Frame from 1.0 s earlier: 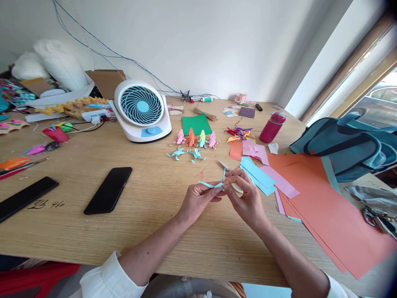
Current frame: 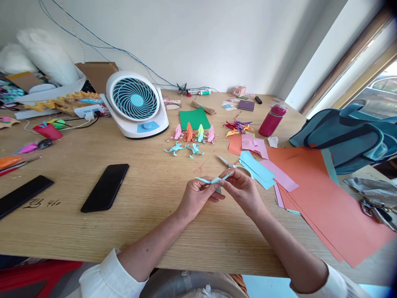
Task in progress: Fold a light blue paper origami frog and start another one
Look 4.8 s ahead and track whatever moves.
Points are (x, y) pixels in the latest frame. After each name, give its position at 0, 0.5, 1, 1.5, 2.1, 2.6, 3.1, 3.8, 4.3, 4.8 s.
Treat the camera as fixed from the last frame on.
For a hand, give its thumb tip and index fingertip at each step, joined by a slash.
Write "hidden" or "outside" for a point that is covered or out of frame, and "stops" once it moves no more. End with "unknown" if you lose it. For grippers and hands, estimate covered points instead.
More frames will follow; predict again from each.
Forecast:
light blue origami frog: (216, 181) (215, 182) (213, 182) (214, 180) (215, 189) (214, 183) (216, 194) stops
left hand: (224, 183)/(224, 184) (223, 183)/(221, 185) (220, 182)/(218, 186) (223, 184)/(220, 185) (219, 189)/(223, 183) (222, 187)/(221, 189) (226, 194)/(224, 197) (220, 200)/(220, 204) (219, 195)/(220, 196) (217, 198)/(217, 201)
right hand: (221, 181)/(222, 180) (219, 181)/(220, 183) (222, 179)/(221, 187) (221, 182)/(220, 183) (226, 187)/(223, 187) (229, 183)/(224, 183) (231, 193)/(225, 196) (226, 196)/(224, 199) (226, 191)/(224, 193) (223, 193)/(224, 195)

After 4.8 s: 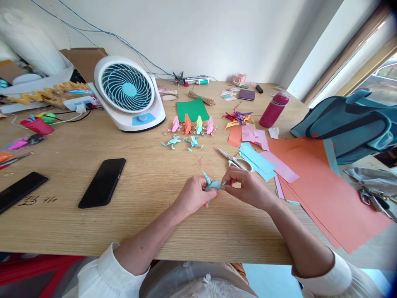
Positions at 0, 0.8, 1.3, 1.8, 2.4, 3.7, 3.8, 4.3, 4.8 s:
light blue origami frog: (213, 185) (218, 183) (217, 185) (215, 183) (214, 180) (216, 189) (216, 191) (214, 194) (212, 196)
left hand: (216, 191)/(217, 194) (223, 181)/(222, 188) (224, 190)/(221, 193) (222, 187)/(221, 189) (221, 183)/(219, 186) (225, 183)/(225, 183) (225, 182)/(226, 183) (226, 185)/(224, 185) (224, 188)/(220, 192)
right hand: (223, 186)/(223, 188) (222, 178)/(225, 181) (221, 182)/(224, 184) (222, 185)/(221, 179) (224, 182)/(224, 172) (224, 173)/(225, 178) (224, 175)/(226, 178) (225, 176)/(224, 180) (228, 187)/(224, 191)

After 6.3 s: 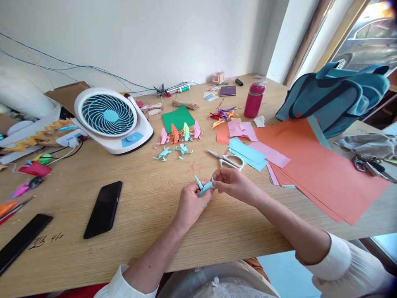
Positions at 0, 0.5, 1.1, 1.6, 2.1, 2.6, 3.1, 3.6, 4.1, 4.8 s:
light blue origami frog: (206, 188) (204, 189) (204, 190) (205, 189) (203, 188) (203, 189) (202, 186) (200, 187) stops
left hand: (215, 189)/(213, 193) (212, 188)/(210, 193) (215, 188)/(212, 194) (215, 188)/(214, 194) (211, 186)/(210, 189) (211, 187)/(211, 190) (211, 185)/(210, 185) stops
right hand: (211, 186)/(213, 183) (219, 180)/(211, 179) (221, 182)/(215, 182) (222, 182)/(217, 185) (217, 184)/(215, 186) (218, 183)/(218, 188) (215, 183)/(214, 184) (216, 184)/(212, 185) (217, 188)/(210, 189) (211, 182)/(213, 182)

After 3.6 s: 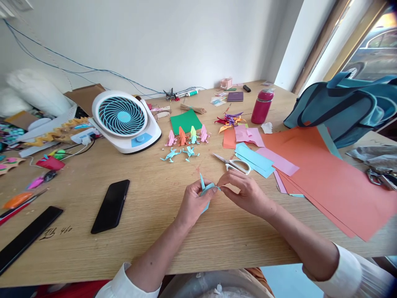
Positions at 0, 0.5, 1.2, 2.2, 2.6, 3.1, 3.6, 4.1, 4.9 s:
light blue origami frog: (207, 190) (204, 194) (205, 191) (205, 191) (204, 195) (212, 190) (214, 187) (213, 185) (216, 184)
left hand: (217, 188)/(215, 192) (220, 188)/(216, 192) (217, 187)/(215, 190) (216, 187)/(213, 191) (208, 179)/(209, 180) (214, 183)/(212, 179) (214, 184)/(211, 179) (212, 184)/(206, 174) (215, 185)/(207, 181)
right hand: (223, 187)/(219, 189) (224, 192)/(217, 193) (218, 186)/(220, 186) (220, 185)/(222, 183) (215, 183)/(214, 180) (212, 186)/(219, 187) (215, 184)/(219, 181) (215, 183)/(217, 185) (214, 185)/(217, 189)

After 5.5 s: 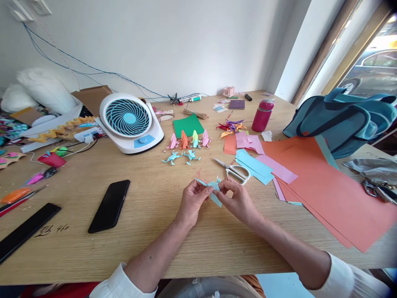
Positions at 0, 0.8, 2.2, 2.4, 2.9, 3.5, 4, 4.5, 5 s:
light blue origami frog: (214, 190) (215, 192) (219, 190) (219, 189) (223, 191) (223, 194) (222, 193) (221, 191) (219, 190)
left hand: (214, 187)/(208, 188) (215, 188)/(213, 189) (215, 188)/(213, 193) (212, 187)/(211, 195) (209, 190)/(214, 188) (209, 197)/(217, 198) (212, 192)/(214, 193) (213, 191)/(213, 193) (215, 188)/(211, 189)
right hand: (214, 191)/(216, 196) (214, 189)/(217, 194) (214, 187)/(219, 190) (214, 188)/(219, 192) (218, 188)/(224, 193) (216, 194)/(227, 198) (216, 193)/(224, 197) stops

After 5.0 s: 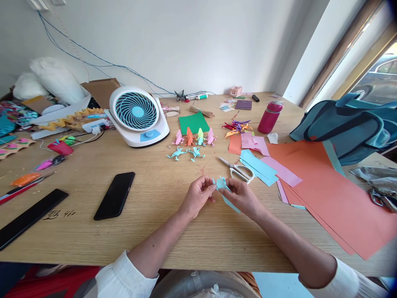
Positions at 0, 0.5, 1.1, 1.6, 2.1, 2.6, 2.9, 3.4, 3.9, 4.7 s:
light blue origami frog: (223, 187) (223, 186) (230, 192) (230, 194) (227, 187) (226, 188) (229, 187) (234, 192) (231, 192) (226, 186)
left hand: (220, 185)/(215, 186) (219, 184)/(216, 184) (212, 188)/(222, 186) (214, 190)/(221, 189) (216, 188)/(219, 187) (217, 188)/(217, 191) (219, 186)/(218, 187) (217, 193)/(223, 193) (218, 191)/(219, 193) (219, 184)/(215, 177)
right hand: (218, 188)/(225, 193) (217, 190)/(227, 195) (220, 196)/(229, 196) (220, 197)/(229, 197) (221, 189)/(231, 194) (220, 191)/(228, 195) (220, 186)/(224, 190) (223, 190)/(225, 191) (220, 190)/(227, 195) (219, 188)/(224, 188)

